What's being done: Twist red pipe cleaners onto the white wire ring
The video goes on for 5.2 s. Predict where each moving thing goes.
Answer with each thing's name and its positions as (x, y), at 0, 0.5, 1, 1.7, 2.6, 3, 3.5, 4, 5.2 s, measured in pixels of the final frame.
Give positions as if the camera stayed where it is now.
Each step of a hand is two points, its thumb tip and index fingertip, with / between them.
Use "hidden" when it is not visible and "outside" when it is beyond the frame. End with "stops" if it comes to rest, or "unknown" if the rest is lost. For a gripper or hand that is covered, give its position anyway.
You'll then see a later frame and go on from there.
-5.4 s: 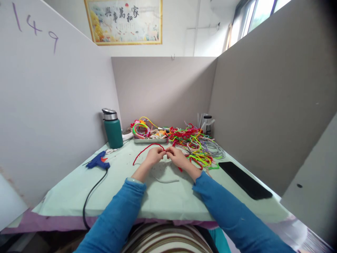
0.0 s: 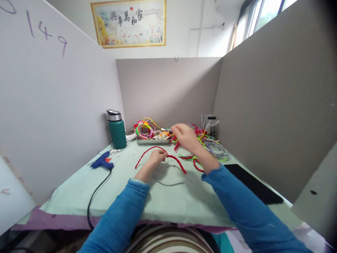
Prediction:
red pipe cleaner: (152, 148) (150, 147) (150, 148) (153, 145) (146, 166) (146, 165) (148, 161) (160, 166) (161, 165)
left hand: (167, 155)/(165, 159) (166, 154)/(165, 158) (166, 152)/(166, 154) (167, 155)/(170, 153) (167, 155)/(169, 157) (168, 154)/(169, 155) (170, 154)/(169, 158) stops
right hand: (172, 133)/(172, 133) (167, 156)/(165, 157) (168, 156)/(168, 160) (170, 156)/(171, 157) (169, 154)/(170, 155) stops

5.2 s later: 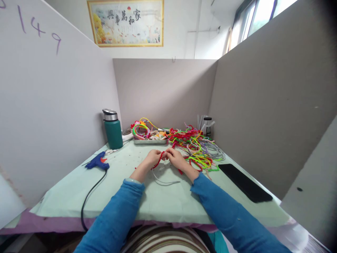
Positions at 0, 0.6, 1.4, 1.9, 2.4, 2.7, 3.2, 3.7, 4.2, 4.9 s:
red pipe cleaner: (157, 164) (159, 162) (158, 147) (154, 148) (154, 148) (153, 147) (153, 146) (145, 162) (159, 163) (157, 166)
left hand: (169, 153)/(165, 159) (167, 149)/(163, 159) (166, 151)/(165, 154) (165, 151)/(162, 159) (164, 152)/(162, 159) (163, 152)/(163, 155) (164, 155)/(167, 152) (164, 154)/(166, 154) (165, 154)/(166, 156) (165, 156)/(164, 159)

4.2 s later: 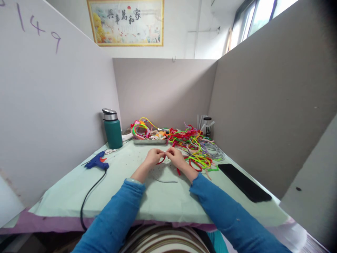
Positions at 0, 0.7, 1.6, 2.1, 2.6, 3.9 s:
red pipe cleaner: (159, 162) (157, 166) (157, 165) (157, 160) (157, 148) (153, 149)
left hand: (165, 153)/(166, 156) (165, 156)/(164, 158) (167, 154)/(164, 157) (165, 145)/(164, 158) (169, 152)/(165, 160) (163, 152)/(163, 159)

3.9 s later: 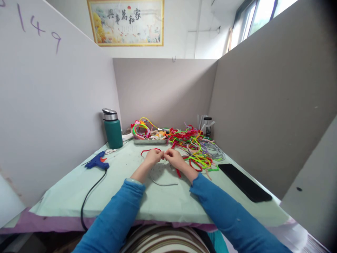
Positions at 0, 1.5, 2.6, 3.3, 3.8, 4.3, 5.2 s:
red pipe cleaner: (153, 149) (165, 153) (160, 168) (160, 159) (155, 149) (148, 151) (147, 151)
left hand: (163, 152)/(163, 159) (165, 154)/(166, 156) (166, 157)/(165, 157) (167, 146)/(166, 157) (160, 143)/(164, 159) (164, 152)/(164, 158) (164, 154)/(166, 152)

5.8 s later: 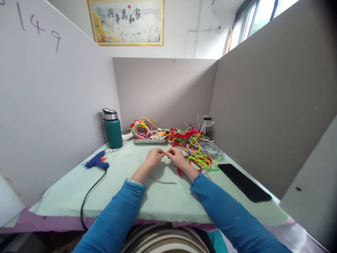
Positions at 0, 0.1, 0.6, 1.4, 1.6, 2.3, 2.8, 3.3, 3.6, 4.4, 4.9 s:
red pipe cleaner: (165, 153) (162, 159) (159, 165) (159, 165) (159, 164) (154, 151) (150, 150) (150, 150) (149, 150) stops
left hand: (164, 154)/(165, 156) (165, 154)/(165, 157) (169, 154)/(165, 158) (167, 155)/(165, 158) (169, 153)/(166, 159) (170, 153)/(167, 158) (167, 151)/(165, 157) (165, 151)/(165, 158) (164, 149)/(164, 157) (164, 145)/(163, 153) (165, 149)/(164, 152)

